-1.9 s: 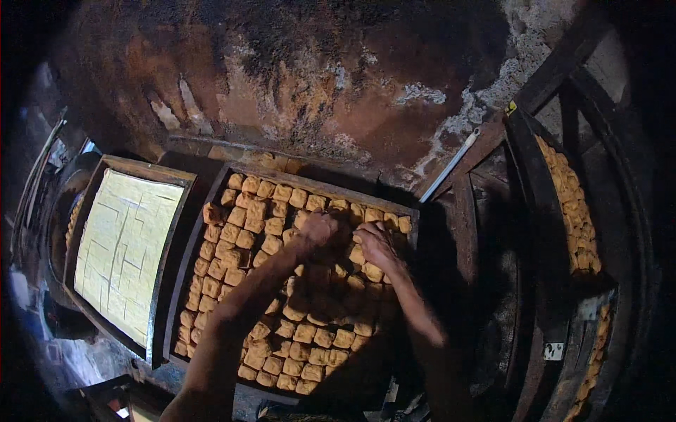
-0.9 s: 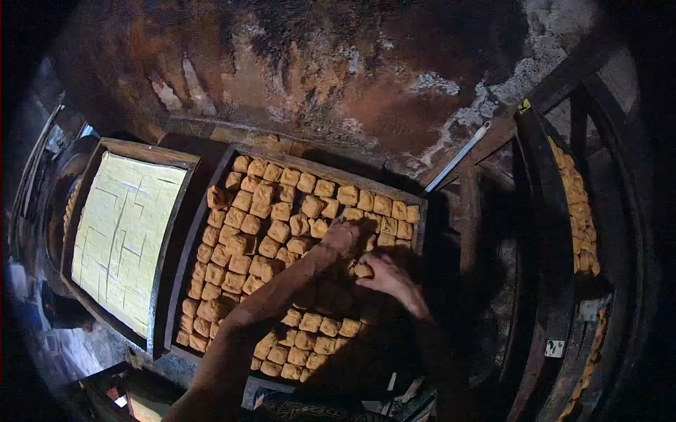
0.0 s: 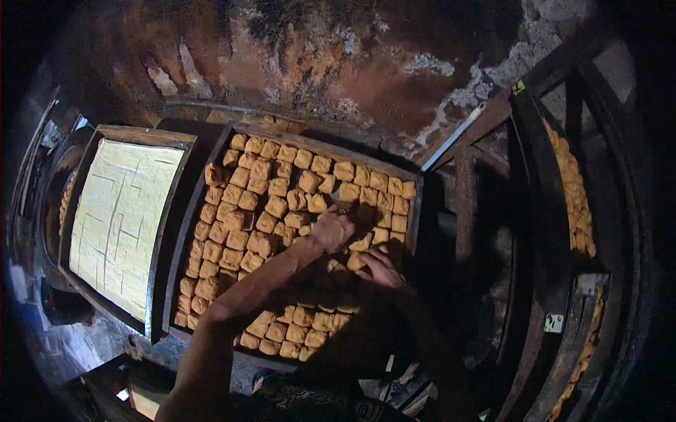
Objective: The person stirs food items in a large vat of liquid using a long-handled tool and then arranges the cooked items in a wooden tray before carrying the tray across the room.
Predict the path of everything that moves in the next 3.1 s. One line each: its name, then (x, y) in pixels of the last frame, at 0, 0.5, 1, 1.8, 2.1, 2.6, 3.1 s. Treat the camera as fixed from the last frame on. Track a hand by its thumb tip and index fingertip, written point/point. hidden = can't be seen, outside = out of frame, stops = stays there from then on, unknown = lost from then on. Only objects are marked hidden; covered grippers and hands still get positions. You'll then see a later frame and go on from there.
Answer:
golden fried tofu cube: hidden hidden hidden (333, 337) (328, 340) (320, 337) (298, 351)
left hand: (327, 211)/(336, 211) (350, 265)/(370, 271) (355, 324)/(359, 319) (288, 333)/(301, 318) (308, 317)/(318, 308) (287, 295)/(289, 293) (260, 307)/(267, 300)
right hand: (360, 269)/(362, 257) (374, 296)/(376, 277) (376, 310)/(368, 292) (333, 342)/(337, 328) (330, 342)/(332, 330) (324, 342)/(324, 330) (297, 335)/(296, 331)

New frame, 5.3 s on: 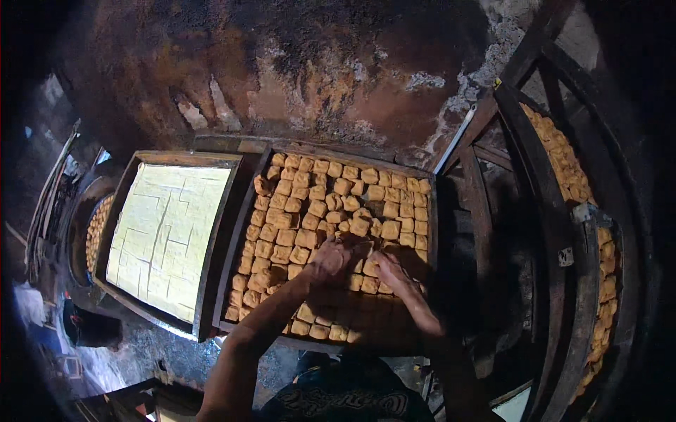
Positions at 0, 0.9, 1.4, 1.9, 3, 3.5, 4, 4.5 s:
left hand: (337, 238)/(339, 243) (351, 220)/(368, 223) (351, 216)/(366, 219) (365, 224)/(372, 214) (319, 234)/(323, 224) (287, 199)/(286, 191) (281, 181)/(290, 180) (283, 162)/(292, 160)
right hand: (374, 268)/(371, 258) (392, 243)/(391, 240) (390, 235)/(388, 229) (392, 229)/(391, 225) (334, 222)/(329, 208) (323, 223)/(317, 218) (323, 193)/(326, 185) (323, 190)/(328, 185)

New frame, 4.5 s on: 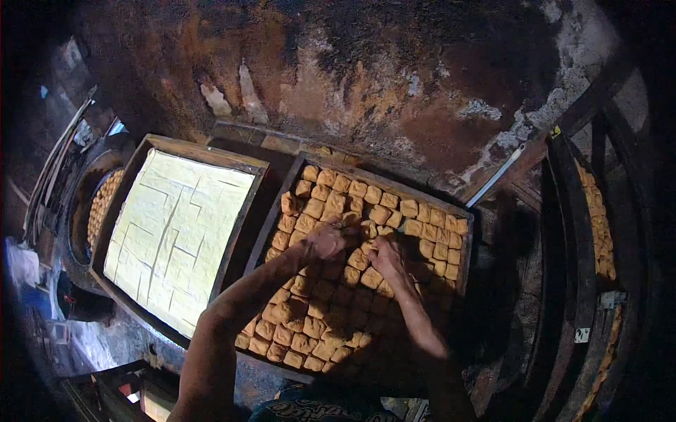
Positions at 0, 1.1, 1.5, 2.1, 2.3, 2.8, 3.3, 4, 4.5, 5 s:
left hand: (329, 216)/(343, 220) (350, 249)/(359, 236) (345, 211)/(360, 206) (350, 202)/(363, 201) (350, 196)/(363, 195) (382, 206)/(388, 208) (377, 188)/(387, 185) (399, 202)/(407, 197) (428, 217)/(432, 206) (429, 217)/(431, 206)
right hand: (371, 253)/(378, 246) (384, 226)/(383, 209) (371, 209)/(372, 193) (391, 199)/(389, 191) (407, 205)/(407, 198) (421, 207)/(420, 197) (422, 223)/(421, 211) (426, 215)/(426, 209) (442, 224)/(443, 217) (444, 221)/(445, 215)

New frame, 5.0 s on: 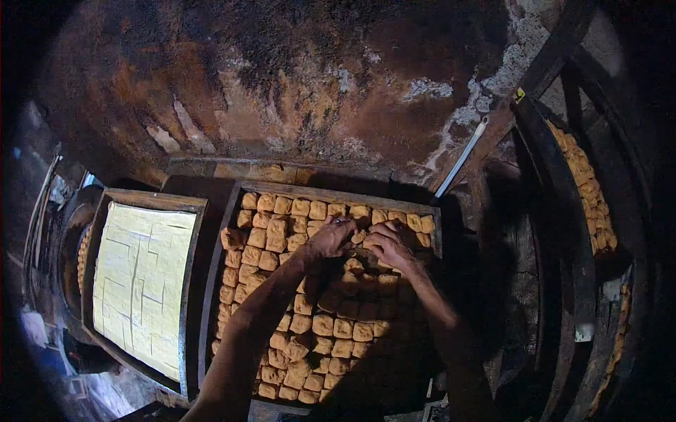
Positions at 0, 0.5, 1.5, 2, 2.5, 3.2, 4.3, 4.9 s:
golden fried tofu cube: hidden hidden (356, 283) (341, 266) (353, 283) (351, 285) hidden hidden
left hand: (352, 245)/(354, 230) (335, 222)/(348, 213) (305, 303)/(316, 288) (307, 289)/(321, 300) (295, 280)/(307, 285) (294, 308)/(310, 307) (282, 313)/(299, 320) (268, 298)/(279, 301)
right hand: (371, 246)/(370, 240) (370, 247)/(369, 240) (359, 295)/(360, 277) (341, 265)/(349, 258) (354, 285)/(362, 270) (356, 283)/(358, 280) (335, 295)/(335, 294) (330, 295)/(335, 291)

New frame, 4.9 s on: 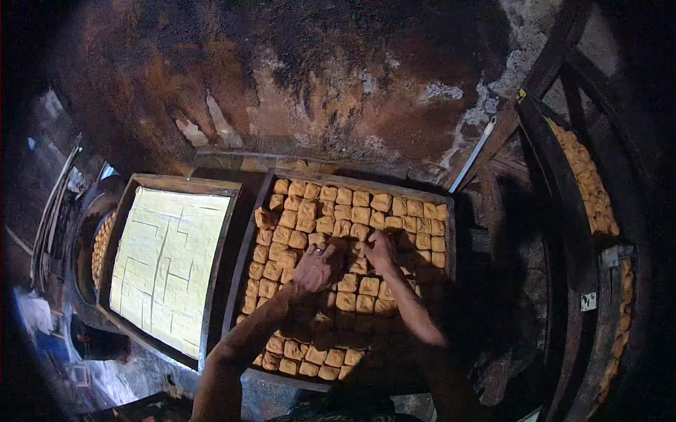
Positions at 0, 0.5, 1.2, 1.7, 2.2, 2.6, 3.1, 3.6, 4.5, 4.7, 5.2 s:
golden fried tofu cube: hidden (310, 317) (322, 318) (367, 267) (384, 258) hidden hidden hidden hidden hidden hidden
left hand: (300, 246)/(312, 243) (303, 245)/(318, 242) (313, 305)/(324, 299) (363, 279)/(367, 261) (343, 242)/(360, 240) (332, 253)/(334, 242) (342, 275)/(351, 258) (335, 266)/(336, 249) (385, 251)/(390, 233) (385, 249)/(394, 232) (314, 215)/(312, 201)
right hand: (351, 245)/(356, 241) (379, 254)/(377, 247) (382, 272)/(377, 266) (388, 274)/(383, 254) (387, 268)/(383, 250) (374, 281)/(373, 266) (340, 319)/(330, 309) (377, 253)/(375, 241) (407, 253)/(405, 246) (409, 252)/(407, 247) (402, 259)/(398, 249)

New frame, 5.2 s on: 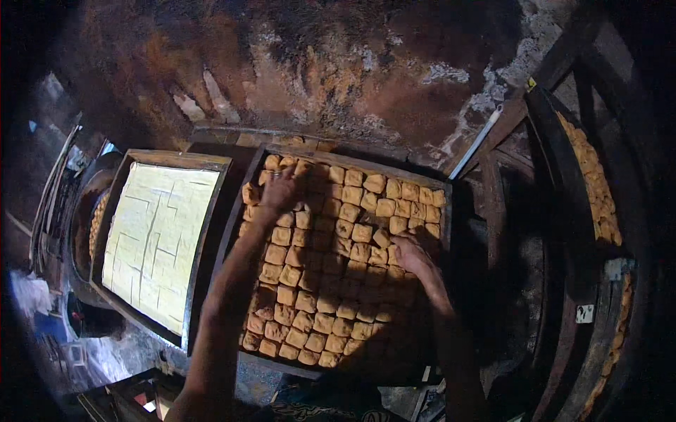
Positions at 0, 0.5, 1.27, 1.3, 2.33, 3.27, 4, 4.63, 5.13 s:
dark-browned fried tofu cube: (251, 193) (251, 193) (251, 193) (251, 193) (304, 208) hidden hidden hidden hidden
golden fried tofu cube: (297, 187) (356, 198) hidden hidden hidden hidden hidden hidden hidden
left hand: (307, 193)/(307, 178) (343, 207)/(349, 184) (358, 206)/(363, 188) (356, 206)/(360, 190) (311, 214)/(317, 191) (405, 241)/(405, 231) (394, 234)/(403, 224) (381, 199)/(379, 195) (339, 213)/(340, 202)
right hand: (400, 251)/(397, 239) (388, 229)/(387, 219) (367, 216)/(376, 205) (366, 216)/(374, 206) (390, 222)/(388, 211) (446, 231)/(452, 221) (415, 225)/(416, 212) (394, 220)/(392, 211) (381, 226)/(378, 218)

